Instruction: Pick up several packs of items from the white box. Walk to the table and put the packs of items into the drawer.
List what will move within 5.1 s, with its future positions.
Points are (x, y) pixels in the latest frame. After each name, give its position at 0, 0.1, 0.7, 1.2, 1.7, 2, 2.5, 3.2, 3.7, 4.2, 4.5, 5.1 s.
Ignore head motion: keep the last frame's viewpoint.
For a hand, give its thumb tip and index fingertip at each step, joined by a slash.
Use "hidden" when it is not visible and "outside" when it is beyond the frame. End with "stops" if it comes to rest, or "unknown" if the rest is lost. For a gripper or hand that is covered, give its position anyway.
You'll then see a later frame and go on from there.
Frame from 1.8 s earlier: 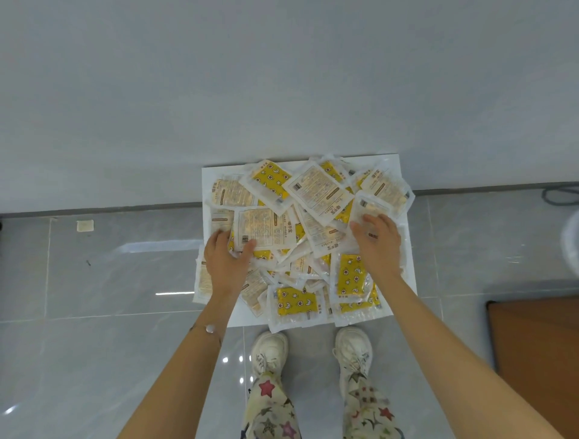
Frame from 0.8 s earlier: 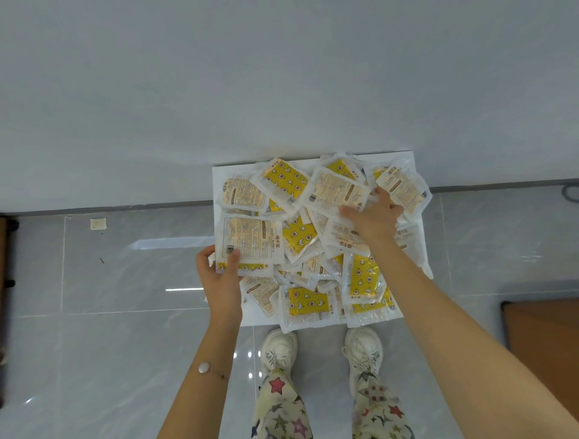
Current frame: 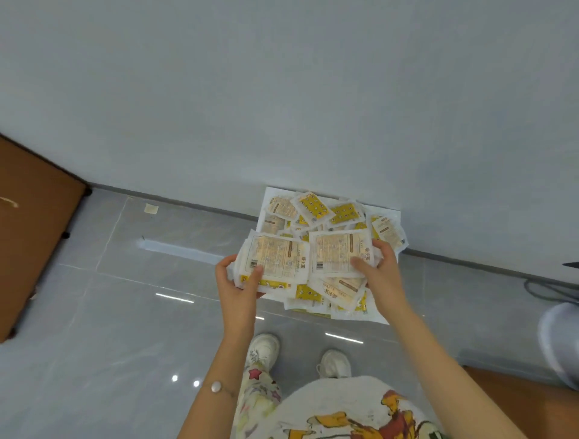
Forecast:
bunch of beige-printed white packs: (274, 262) (260, 276) outside outside outside outside outside outside outside stops
bunch of beige-printed white packs: (341, 262) (338, 271) (21, 383) outside outside outside outside outside outside stops
left hand: (260, 267)/(241, 256) (244, 284)/(222, 273) outside outside outside outside outside outside outside outside outside outside
right hand: (352, 259)/(364, 241) (349, 267)/(363, 247) outside/(2, 344) outside outside outside outside outside outside outside outside outside

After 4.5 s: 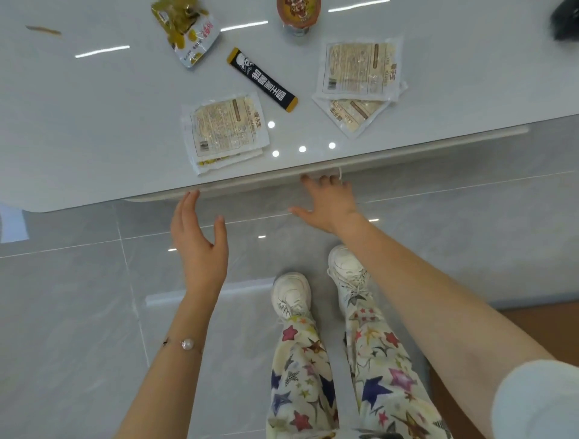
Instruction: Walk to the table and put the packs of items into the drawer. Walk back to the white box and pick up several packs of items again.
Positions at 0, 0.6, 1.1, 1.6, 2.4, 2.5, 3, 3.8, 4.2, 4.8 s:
bunch of beige-printed white packs: (226, 131) (226, 131) (226, 131) (230, 128) (264, 216) (259, 224) (250, 217) (247, 216) (247, 216) hidden
bunch of beige-printed white packs: (359, 81) (359, 81) (359, 81) (356, 76) (333, 173) (331, 190) (307, 198) (303, 197) (303, 197) hidden
white table drawer: (329, 169) (341, 213) (337, 221) (337, 221) (337, 221) (337, 221) (337, 221) (337, 221) (337, 221) hidden
left hand: (217, 217)/(196, 191) (227, 229)/(206, 202) (218, 186)/(196, 160) (225, 139)/(194, 123) (260, 223)/(238, 209) (254, 229)/(236, 217) (247, 223)/(231, 213) (22, 335)/outside unknown
right hand: (292, 207)/(306, 174) (306, 283)/(318, 258) (307, 199)/(314, 186) (349, 82)/(387, 50) (336, 188)/(360, 146) (334, 204)/(350, 167) (322, 207)/(329, 178) (274, 264)/(247, 50) unknown

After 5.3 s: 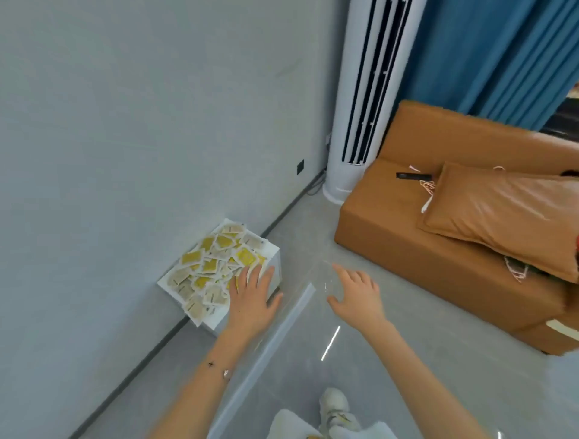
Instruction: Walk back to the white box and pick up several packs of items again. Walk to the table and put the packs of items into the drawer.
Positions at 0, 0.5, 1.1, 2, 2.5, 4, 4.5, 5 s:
bunch of white packs with printed labels: hidden hidden hidden (184, 283) (187, 294) (181, 241) (161, 293) outside
bunch of white packs with printed labels: hidden (234, 227) (234, 227) (235, 227) (238, 230) (203, 215) (162, 248) outside
left hand: (281, 292)/(270, 269) (243, 263)/(225, 260) (216, 248)/(206, 250) (187, 278)/(176, 287) (188, 292)/(178, 305) (175, 240)/(167, 248) (156, 298)/(142, 315) outside
right hand: (329, 292)/(337, 261) (293, 234)/(287, 210) (251, 214)/(255, 205) (233, 234)/(237, 221) (237, 227)/(239, 227) (199, 207)/(197, 204) (158, 238)/(148, 237) outside

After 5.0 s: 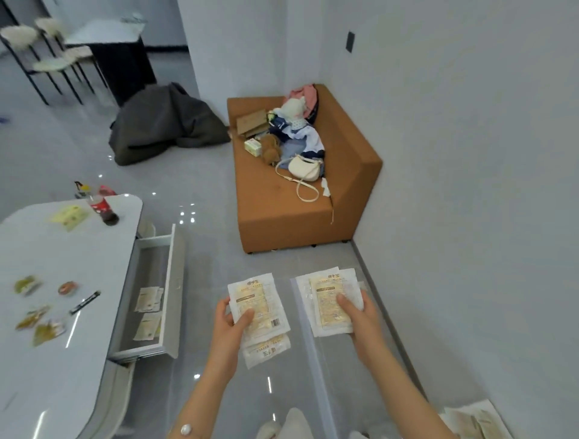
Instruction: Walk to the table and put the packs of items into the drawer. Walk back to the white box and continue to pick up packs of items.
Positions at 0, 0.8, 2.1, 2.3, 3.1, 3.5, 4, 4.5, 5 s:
bunch of white packs with printed labels: (260, 316) (155, 248) (136, 269) (156, 293) (144, 304) (147, 313) (147, 313) hidden hidden
bunch of white packs with printed labels: (330, 301) (191, 217) (137, 215) (150, 248) (142, 267) (137, 263) (137, 263) hidden hidden
left hand: (254, 311)/(241, 298) (146, 240)/(125, 243) (123, 258)/(114, 267) (143, 287)/(137, 295) (128, 293)/(119, 305) (67, 244)/(46, 261) (49, 276)/(14, 313) (236, 370)/(251, 419) outside
right hand: (334, 298)/(339, 289) (193, 213)/(195, 208) (136, 208)/(135, 209) (147, 242)/(147, 242) (134, 266)/(136, 266) (71, 233)/(53, 236) outside (141, 379)/outside outside

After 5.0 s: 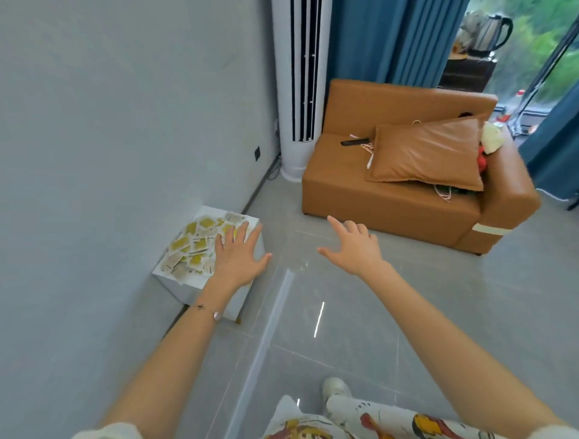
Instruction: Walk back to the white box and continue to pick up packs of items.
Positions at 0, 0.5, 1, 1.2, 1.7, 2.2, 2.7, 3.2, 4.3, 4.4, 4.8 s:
bunch of yellow and white packs: hidden (179, 243) (179, 243) (179, 243) (179, 243) (179, 243) (178, 245) (174, 246) (181, 260) (191, 285) (251, 421)
bunch of yellow and white packs: hidden (207, 223) (207, 223) (207, 223) (207, 223) (204, 224) (206, 226) (207, 220) (172, 229) (171, 246) (173, 369)
left hand: (269, 251)/(258, 222) (255, 229)/(236, 214) (202, 207)/(182, 201) (188, 206)/(170, 205) (183, 225)/(167, 231) (187, 251)/(171, 261) (179, 247)/(161, 264) (173, 250)/(168, 256) (180, 275)/(170, 300) (192, 302)/(187, 329) outside
right hand: (318, 246)/(331, 214) (287, 215)/(288, 190) (243, 181)/(242, 162) (230, 172)/(229, 157) (201, 200)/(203, 192) (189, 230)/(202, 218) (203, 223)/(205, 212) (206, 215)/(202, 213) (163, 224)/(143, 225) (162, 243)/(138, 246) (160, 371)/(124, 387)

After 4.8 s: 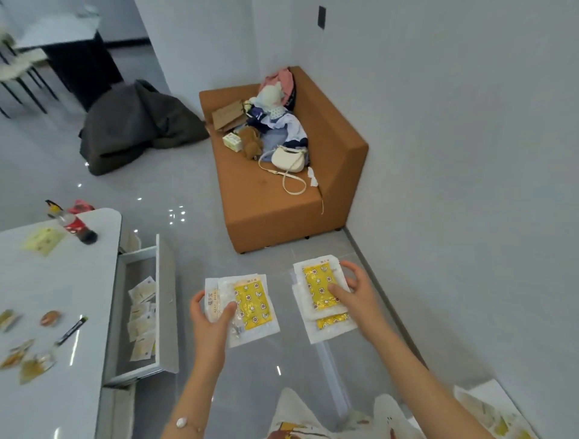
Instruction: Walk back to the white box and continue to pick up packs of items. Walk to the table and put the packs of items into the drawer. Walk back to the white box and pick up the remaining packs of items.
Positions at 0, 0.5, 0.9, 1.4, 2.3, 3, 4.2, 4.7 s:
bunch of yellow and white packs: (242, 308) (177, 261) (144, 237) (73, 253) (128, 325) (131, 337) (92, 271) hidden
bunch of yellow and white packs: (324, 296) (242, 231) (201, 194) (127, 190) (134, 281) (136, 303) (94, 256) hidden
left hand: (234, 304)/(210, 290) (168, 260)/(141, 259) (134, 238)/(108, 247) (62, 256)/(35, 273) (121, 326)/(119, 338) (128, 337)/(119, 350) (76, 389)/outside outside
right hand: (328, 287)/(337, 265) (239, 219)/(243, 203) (195, 181)/(194, 168) (118, 179)/(115, 169) (122, 275)/(115, 272) (130, 297)/(124, 297) (15, 397)/outside outside

